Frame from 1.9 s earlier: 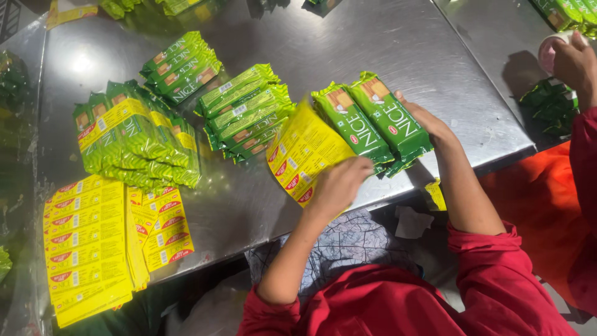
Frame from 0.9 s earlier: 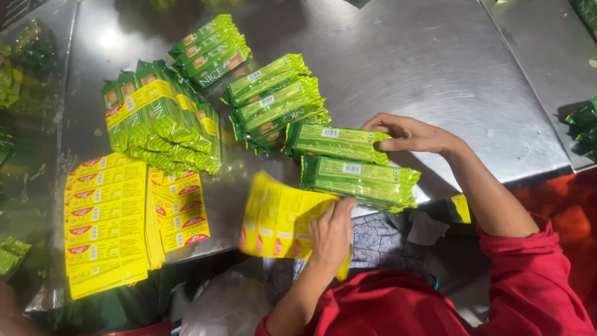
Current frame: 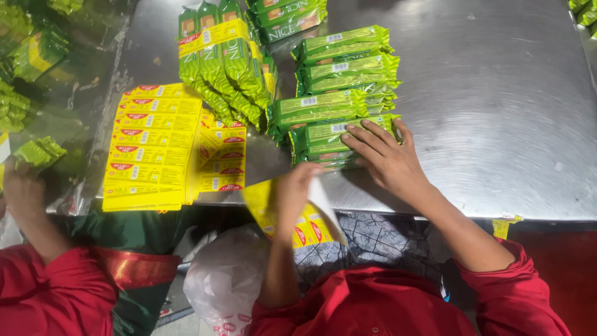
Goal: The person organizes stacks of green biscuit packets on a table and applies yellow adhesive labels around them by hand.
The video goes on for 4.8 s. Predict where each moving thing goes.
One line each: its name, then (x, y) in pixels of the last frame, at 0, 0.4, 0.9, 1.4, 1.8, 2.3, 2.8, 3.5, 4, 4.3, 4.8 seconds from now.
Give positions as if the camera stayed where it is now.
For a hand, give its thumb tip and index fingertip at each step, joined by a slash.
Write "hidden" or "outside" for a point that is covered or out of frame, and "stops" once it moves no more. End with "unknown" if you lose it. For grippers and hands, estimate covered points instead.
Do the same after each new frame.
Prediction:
yellow label sheet with white backing: (285, 213) (273, 197) (258, 176) (266, 186) (341, 258) (358, 232) (344, 207) (295, 268) (337, 196) (342, 213) (361, 225)
stack of green biscuit packets: (340, 142) (341, 139) (351, 130) (355, 109) (336, 118) stops
stack of green biscuit packets: (319, 110) (323, 104) (343, 93) (350, 67) (315, 76) stops
stack of green biscuit packets: (347, 77) (347, 77) (344, 63) (348, 40) (302, 50) stops
stack of green biscuit packets: (343, 45) (343, 45) (340, 34) (346, 12) (322, 30) stops
left hand: (312, 174)/(317, 170) (285, 138)/(284, 125) (302, 134)/(302, 122) (311, 157)/(304, 136) (360, 241)/(370, 217) (297, 212)/(299, 199) (334, 196)/(330, 186) (267, 217)/(281, 211) (236, 206)/(249, 195) (327, 191)/(326, 184) (340, 199)/(338, 193)
right hand: (357, 161)/(345, 136) (360, 153)/(344, 133) (362, 145)/(354, 122) (365, 118)/(359, 96) (359, 219)/(332, 209) (408, 183)/(408, 181) (361, 177)/(358, 165) (330, 211)/(320, 198) (372, 158)/(368, 158) (359, 179)/(357, 178) (363, 179)/(357, 188)

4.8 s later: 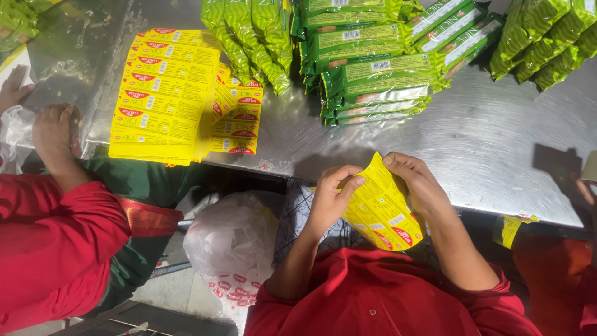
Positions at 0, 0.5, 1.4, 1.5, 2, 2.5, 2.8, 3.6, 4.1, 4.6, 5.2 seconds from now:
yellow label sheet with white backing: (381, 207) (368, 212) (371, 203) (337, 198) (324, 266) (331, 269) (335, 269) (331, 262) (334, 250) (345, 250) (337, 248)
yellow label strip: hidden hidden (398, 164) (420, 154) (377, 172) (389, 196) (392, 197) (389, 191) (408, 216) (410, 195) (401, 169)
left hand: (363, 178)/(360, 172) (363, 176)/(363, 171) (329, 170)/(334, 171) (287, 164)/(291, 165) (347, 187)/(359, 215) (381, 219)/(399, 221) (384, 225)/(400, 227) (370, 202)/(368, 198) (391, 211)/(375, 201) (404, 213)/(406, 211) (394, 219)/(398, 219)
right hand: (387, 160)/(380, 169) (369, 177)/(374, 170) (423, 156)/(417, 157) (466, 139)/(458, 143) (377, 205)/(378, 199) (404, 165)/(403, 150) (409, 161)/(406, 154) (395, 187)/(392, 170) (412, 174)/(414, 173) (430, 159)/(436, 165) (428, 124)/(427, 117)

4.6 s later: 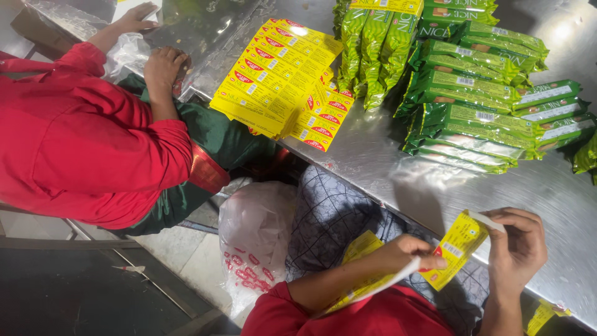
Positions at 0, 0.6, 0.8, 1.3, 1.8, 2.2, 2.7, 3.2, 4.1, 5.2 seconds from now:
yellow label sheet with white backing: (366, 275) (365, 268) (372, 270) (393, 274) (389, 275) (365, 271) (371, 261) (354, 254) (344, 230) (390, 218)
stack of green biscuit packets: (474, 136) (474, 136) (474, 136) (474, 136) (474, 136) (461, 154) (460, 178) (464, 178) (374, 32) hidden
yellow label strip: (455, 248) (456, 220) (458, 216) (473, 181) (467, 177) (447, 188) (453, 188) (460, 184) hidden hidden
left hand: (440, 263)/(439, 264) (432, 264)/(434, 266) (440, 260)/(442, 265) (471, 233)/(471, 236) (457, 228)/(459, 234) (421, 222)/(424, 237) (420, 209)/(421, 227) (408, 204)/(409, 207) (365, 159)/(367, 155) (406, 184)/(408, 183)
right hand: (493, 220)/(498, 228) (499, 189)/(500, 183) (495, 177)/(496, 173) (491, 133)/(497, 127) (499, 121)/(506, 110) (487, 170)/(495, 134) (484, 199)/(498, 176) (514, 195)/(508, 175) (410, 120)/(400, 123) (412, 191)/(415, 188)

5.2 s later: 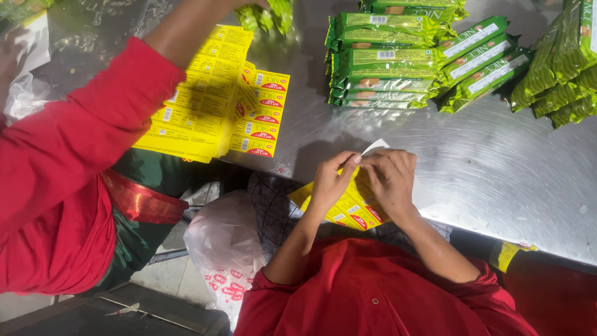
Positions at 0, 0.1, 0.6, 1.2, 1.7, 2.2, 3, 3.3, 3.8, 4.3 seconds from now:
yellow label sheet with white backing: (350, 198) (346, 198) (328, 183) (369, 242) (383, 226) (360, 220) (315, 205) (338, 199) (338, 205) (332, 202)
stack of green biscuit packets: (386, 77) (386, 77) (386, 77) (386, 77) (386, 77) (385, 102) (338, 103) (271, 20) outside outside
stack of green biscuit packets: (412, 7) (412, 7) (412, 7) (412, 7) (412, 7) (412, 7) (412, 7) (412, 7) outside outside
yellow label strip: hidden hidden (450, 186) (387, 127) (382, 106) (379, 105) (338, 93) (271, 2) outside outside
left hand: (357, 158)/(358, 156) (356, 161)/(358, 160) (282, 139)/(289, 138) (382, 169)/(384, 175) (385, 142)/(391, 150) (360, 141)/(356, 162) (305, 128)/(321, 143) (311, 141)/(312, 145) stops
right hand: (364, 166)/(364, 163) (362, 174)/(361, 171) (503, 159)/(518, 163) (404, 78)/(410, 75) (384, 61)/(405, 41) (402, 118)/(420, 78) (375, 98)/(365, 83) (291, 22)/(296, 13) outside (428, 23)/(442, 1)

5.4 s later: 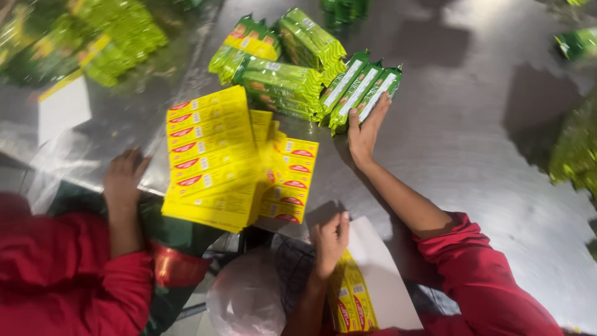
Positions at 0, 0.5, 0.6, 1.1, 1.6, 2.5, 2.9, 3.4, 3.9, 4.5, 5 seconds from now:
yellow label sheet with white backing: (368, 280) (359, 278) (359, 272) (352, 261) (347, 260) (374, 266) (370, 248) (372, 256) (355, 267) (376, 285) (400, 262)
stack of green biscuit packets: (278, 87) (201, 99) (201, 99) hidden hidden hidden hidden hidden hidden hidden hidden
stack of green biscuit packets: (312, 44) (234, 54) (234, 54) hidden hidden hidden hidden hidden hidden hidden hidden
green biscuit packets with white stripes: (359, 91) (272, 87) stops
large stack of green biscuit packets: (576, 145) (576, 145) (576, 145) (576, 145) outside (443, 106) (403, 132) (394, 145) (413, 183) (391, 169) (401, 145)
stack of green biscuit packets: hidden hidden hidden hidden hidden hidden hidden hidden (365, 188) (369, 191) (384, 174)
left hand: (345, 215)/(343, 226) (333, 217)/(333, 228) (333, 211)/(332, 220) (333, 198)/(332, 198) (328, 196)/(326, 203) (372, 199)/(365, 190) (355, 184)/(348, 190) (354, 194)/(351, 198) (392, 237)/(388, 237) (391, 219)/(385, 220) (396, 195)/(396, 191)
right hand: (353, 109)/(384, 94) (302, 124)/(301, 112) (305, 134)/(301, 124) (462, 139)/(454, 127) outside (447, 100)/(465, 63) (395, 134)/(412, 96) (415, 149)/(433, 114) (440, 190)/(434, 173) (416, 141)/(403, 113) (423, 201)/(413, 187)

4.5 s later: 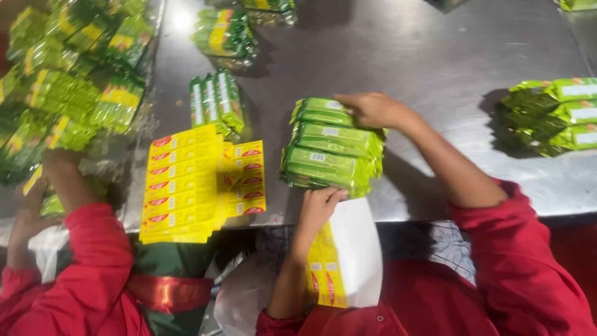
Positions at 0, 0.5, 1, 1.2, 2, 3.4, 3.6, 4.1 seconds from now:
yellow label sheet with white backing: (343, 254) (360, 229) (363, 218) (363, 218) (360, 213) (358, 297) (341, 284) (331, 287)
large stack of green biscuit packets: (334, 147) (338, 122) stops
stack of green biscuit packets: (326, 173) (333, 154) (343, 153) stops
left hand: (344, 191)/(341, 194) (346, 170)/(344, 167) (347, 185)/(346, 181) (348, 189)/(346, 190) (342, 190)/(345, 192) (368, 222)/(371, 223) (363, 216)/(369, 215) (357, 219)/(365, 229)
right hand: (350, 118)/(334, 96) (362, 168)/(351, 157) (369, 182)/(368, 175) (371, 177)/(372, 167) (352, 198)/(351, 195) (352, 142)/(357, 138) (337, 137)/(341, 132) (346, 153)/(340, 134)

